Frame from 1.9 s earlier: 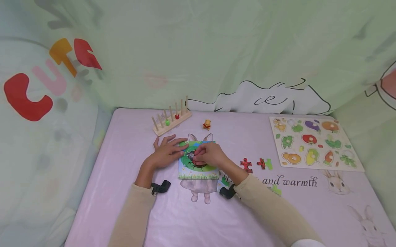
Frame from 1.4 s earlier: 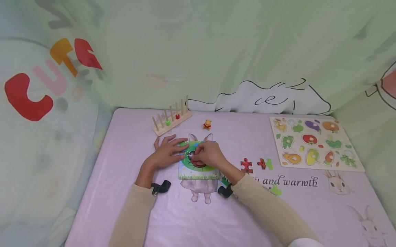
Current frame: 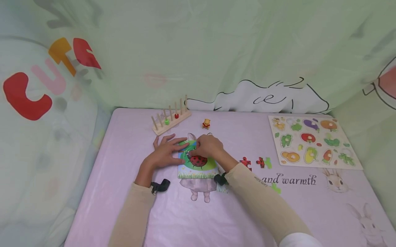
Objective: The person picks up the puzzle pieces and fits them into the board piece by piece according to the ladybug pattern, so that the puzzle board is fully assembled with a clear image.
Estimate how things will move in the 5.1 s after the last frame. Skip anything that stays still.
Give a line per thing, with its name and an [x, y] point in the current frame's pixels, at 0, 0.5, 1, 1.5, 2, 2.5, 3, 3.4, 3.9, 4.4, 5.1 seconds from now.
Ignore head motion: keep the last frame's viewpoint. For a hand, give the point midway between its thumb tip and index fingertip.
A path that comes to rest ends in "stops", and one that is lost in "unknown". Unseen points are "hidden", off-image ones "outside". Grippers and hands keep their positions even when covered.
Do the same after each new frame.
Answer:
red spotted puzzle piece: [245, 163] [245, 163] [245, 163] [245, 163] [245, 163] [245, 163] [245, 163] [245, 165] [245, 165] [241, 161] [220, 159]
right hand: [203, 153] [204, 155] [204, 154] [206, 154] [216, 150] [241, 155] [252, 161] [253, 163] [253, 162] [249, 155] [229, 153]

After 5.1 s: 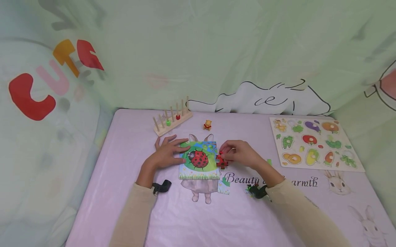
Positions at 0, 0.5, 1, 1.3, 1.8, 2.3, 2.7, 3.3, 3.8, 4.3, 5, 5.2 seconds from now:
red spotted puzzle piece: [222, 161] [210, 158] [201, 158] stops
right hand: [230, 154] [219, 152] [214, 155] [212, 156] [211, 155] [212, 156] [216, 153] [216, 154] [217, 154] [217, 153] [219, 154] [226, 153]

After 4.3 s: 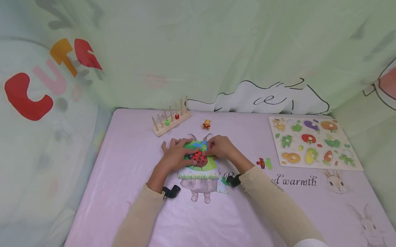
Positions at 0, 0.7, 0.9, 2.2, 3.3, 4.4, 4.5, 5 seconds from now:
red and green puzzle piece: [264, 163] [264, 163] [264, 163] [263, 163] [263, 162] [235, 155] [233, 155] [220, 157]
right hand: [216, 153] [218, 154] [225, 153] [268, 160] [269, 162] [244, 152] [242, 152] [232, 153]

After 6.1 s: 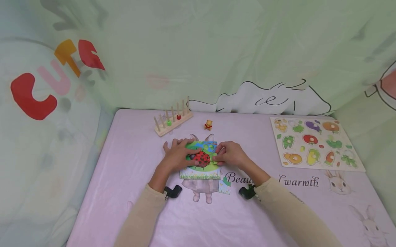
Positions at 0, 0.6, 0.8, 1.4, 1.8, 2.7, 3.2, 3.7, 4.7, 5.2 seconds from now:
right hand: [224, 157] [223, 157] [223, 157] [224, 157] [224, 150] stops

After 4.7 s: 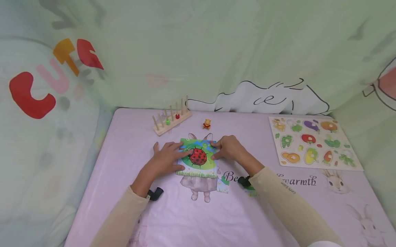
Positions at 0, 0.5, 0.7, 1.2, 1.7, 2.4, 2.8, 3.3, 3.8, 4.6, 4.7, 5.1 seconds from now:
pale blue and green corner puzzle piece: [223, 184] [223, 184] [223, 184] [223, 184] [223, 184] [222, 183] [217, 179] [208, 171] [196, 163] [191, 163] stops
right hand: [220, 150] [220, 150] [222, 150] [231, 175] [234, 182] [234, 178] [231, 173] [218, 165] [208, 159] [202, 159] stops

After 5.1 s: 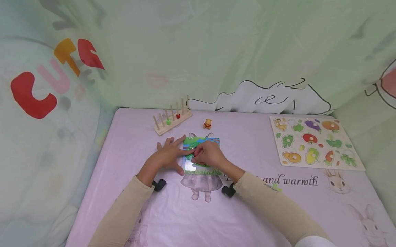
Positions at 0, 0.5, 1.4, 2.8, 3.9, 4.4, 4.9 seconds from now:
right hand: [203, 159] [207, 159] [207, 160] [203, 153] [214, 155] [242, 165] [254, 181]

